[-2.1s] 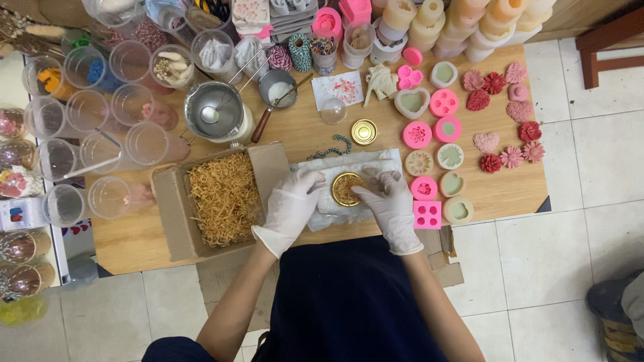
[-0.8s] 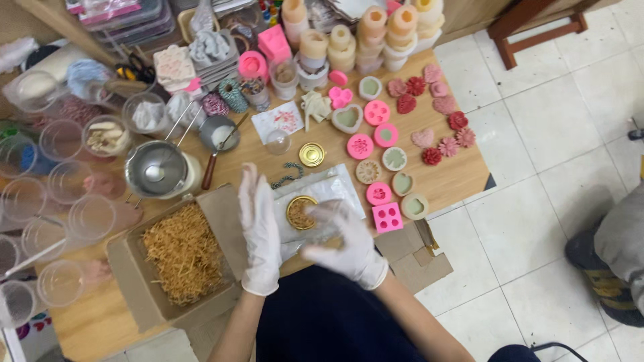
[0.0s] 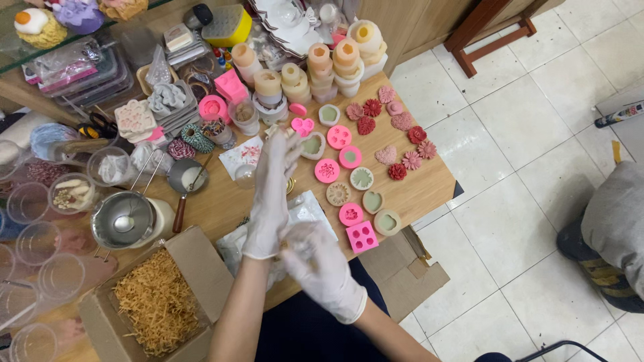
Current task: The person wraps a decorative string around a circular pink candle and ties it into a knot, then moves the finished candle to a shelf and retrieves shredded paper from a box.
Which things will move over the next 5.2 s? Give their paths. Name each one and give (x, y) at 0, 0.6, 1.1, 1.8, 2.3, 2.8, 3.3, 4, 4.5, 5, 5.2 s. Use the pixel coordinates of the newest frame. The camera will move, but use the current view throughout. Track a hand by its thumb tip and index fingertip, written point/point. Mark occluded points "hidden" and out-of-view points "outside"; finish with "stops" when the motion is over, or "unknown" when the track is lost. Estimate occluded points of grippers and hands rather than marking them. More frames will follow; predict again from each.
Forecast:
pink flower-shaped candle: (427, 150) (427, 150) (422, 144) (336, 192) (252, 251) (257, 245) stops
left hand: (274, 144)/(283, 131) (401, 271)/(403, 262) (339, 251)/(331, 230) (224, 288)/(214, 278) (223, 287)/(213, 284) (229, 284)/(215, 283) (200, 261)/(189, 262) (240, 277)/(206, 233) (257, 269)/(215, 234) (253, 268)/(221, 241) (254, 271)/(224, 242)
right hand: (289, 251)/(291, 235) (427, 185)/(405, 172) (426, 143)/(435, 137) (334, 195)/(335, 189) (234, 263)/(231, 256) (229, 240)/(227, 227) (222, 110)/(218, 106) (232, 144)/(232, 142) (258, 255)/(261, 250) (246, 269)/(247, 262) (242, 272)/(244, 266)

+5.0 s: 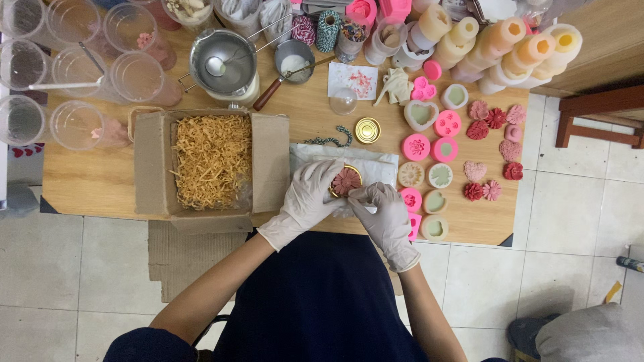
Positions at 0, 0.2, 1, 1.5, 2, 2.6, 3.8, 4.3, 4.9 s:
clear plastic dome: (343, 101) (343, 101) (343, 101) (347, 100) (358, 145) (462, 158) (350, 179) (345, 183) (345, 183)
clear plastic dome: (343, 101) (343, 101) (343, 101) (347, 100) (348, 143) (316, 105) (339, 100) (333, 99) (325, 97)
left hand: (344, 203)/(339, 162) (342, 205)/(340, 164) (334, 222)/(324, 162) (331, 186)/(306, 127) (365, 167)/(354, 140) (303, 110)/(306, 105) (326, 91)/(330, 93) (319, 86)/(321, 97) (350, 277)/(325, 251)
right hand: (351, 203)/(356, 198) (348, 203)/(353, 200) (375, 118)/(381, 100) (344, 102)/(351, 83) (387, 150)/(375, 120) (454, 169)/(484, 135) (339, 195)/(358, 159) (367, 206)/(418, 170) (354, 127)/(358, 115)

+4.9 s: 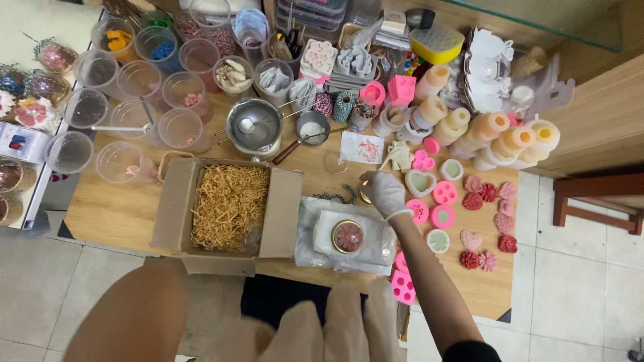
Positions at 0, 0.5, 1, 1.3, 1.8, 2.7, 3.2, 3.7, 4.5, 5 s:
length of green-and-white string: (340, 198) (346, 171) (389, 166) (374, 152) (368, 155) (460, 178) (493, 189) (514, 202) (456, 171) (444, 199)
bundle of green-and-white string: (342, 199) (346, 171) (386, 171) (373, 152) (367, 155) (329, 158) (325, 152) (355, 176) stops
left hand: (348, 295)/(329, 274) (303, 243)/(304, 210) (390, 157)/(407, 161) (358, 119)/(378, 115) (349, 119)/(369, 115) (322, 153)/(326, 155) (329, 137)/(335, 139) (362, 151)/(360, 147) (288, 160)/(285, 176) (247, 188)/(235, 208)
right hand: (360, 188)/(364, 178) (350, 175)/(353, 172) (424, 126)/(427, 107) (398, 180)/(398, 161) (384, 185)/(385, 177) outside unknown

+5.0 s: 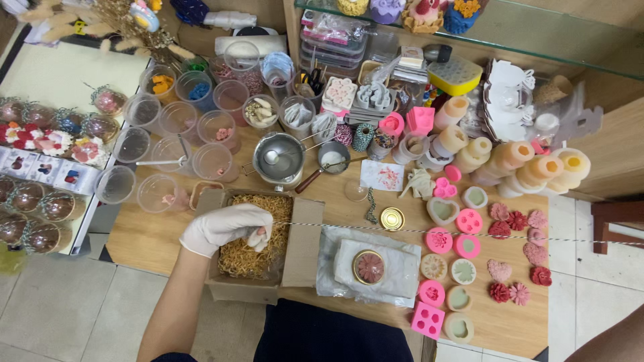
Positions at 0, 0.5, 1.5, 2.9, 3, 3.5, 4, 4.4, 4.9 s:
length of green-and-white string: (463, 233) (483, 213) hidden (355, 295) (354, 305) (369, 282) (364, 285) (356, 286) (353, 288)
left hand: (269, 218)/(258, 237) (305, 193)/(311, 196) (381, 226)/(392, 231) (291, 308)/(292, 272) (344, 326)/(351, 280) (351, 277)/(350, 281) (350, 262)/(346, 260) (371, 268)/(367, 242) (374, 272)/(373, 231)

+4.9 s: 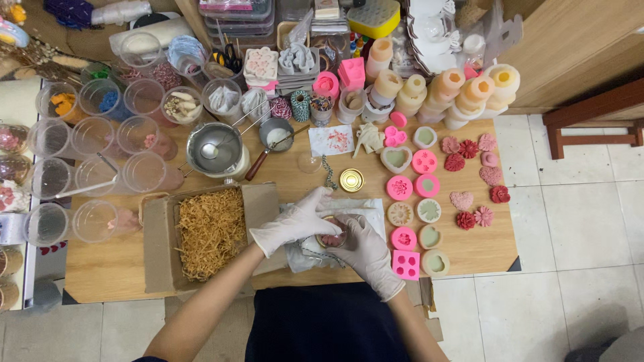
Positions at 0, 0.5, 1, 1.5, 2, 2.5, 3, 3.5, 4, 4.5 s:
pink flower-shaped candle: (333, 233) (325, 248) (317, 225) (290, 200) (291, 198) (287, 199) (255, 195) (307, 220) (306, 230) (311, 234)
round gold base with shredded paper: (332, 233) (325, 248) (317, 224) (289, 200) (289, 199) (285, 201) (252, 196) (308, 217) (309, 229) (311, 231)
clear plastic dome: (333, 233) (324, 248) (316, 225) (289, 199) (290, 197) (288, 197) (255, 194) (306, 220) (304, 230) (310, 237)
length of green-and-white string: (324, 255) (358, 244) (355, 240) (312, 219) (314, 221) (307, 227) (341, 239) (309, 249) (301, 255) (320, 264)
left hand: (339, 234)/(331, 195) (336, 243)/(354, 212) (319, 219)/(313, 202) (289, 193)/(287, 190) (290, 189)/(291, 185) (290, 187)/(292, 182) (262, 186)/(263, 176) (299, 207)/(305, 200) (296, 217)/(305, 210) (315, 228)/(313, 214)
right hand: (329, 252)/(338, 217) (340, 268)/(337, 217) (331, 198)/(325, 195) (315, 228)/(314, 217) (324, 229)/(327, 218) (313, 250)/(313, 245) (395, 287)/(395, 268) (315, 242)/(313, 198) (328, 241)/(323, 237) (329, 237)/(331, 236)

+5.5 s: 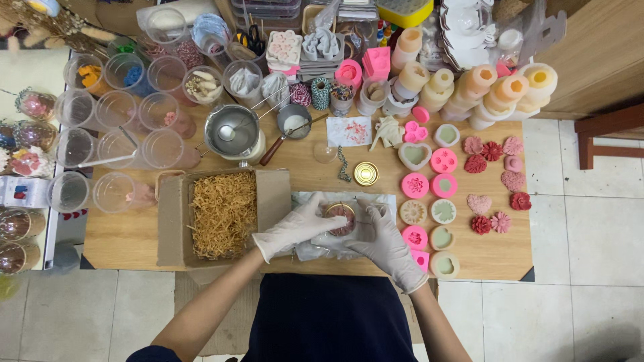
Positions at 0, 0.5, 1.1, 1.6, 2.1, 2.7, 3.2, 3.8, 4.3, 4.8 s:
length of green-and-white string: (322, 248) (323, 249) (320, 248) (320, 244) (321, 244) (323, 245) (369, 227) (370, 211) (370, 222) (377, 222)
left hand: (344, 223)/(332, 206) (339, 217)/(332, 200) (335, 218)/(332, 202) (338, 220)/(335, 204) (341, 219)/(337, 204) (338, 236)/(337, 204) (333, 240)/(333, 196) (346, 243)/(347, 203) (317, 233)/(309, 203) (339, 226)/(347, 222)
right hand: (346, 243)/(360, 201) (326, 237)/(333, 199) (335, 240)/(339, 206) (344, 233)/(345, 207) (339, 245)/(345, 206) (344, 239)/(347, 198) (364, 248)/(368, 200) (374, 227)/(376, 219) (393, 230)/(395, 218) (393, 229)/(398, 218)

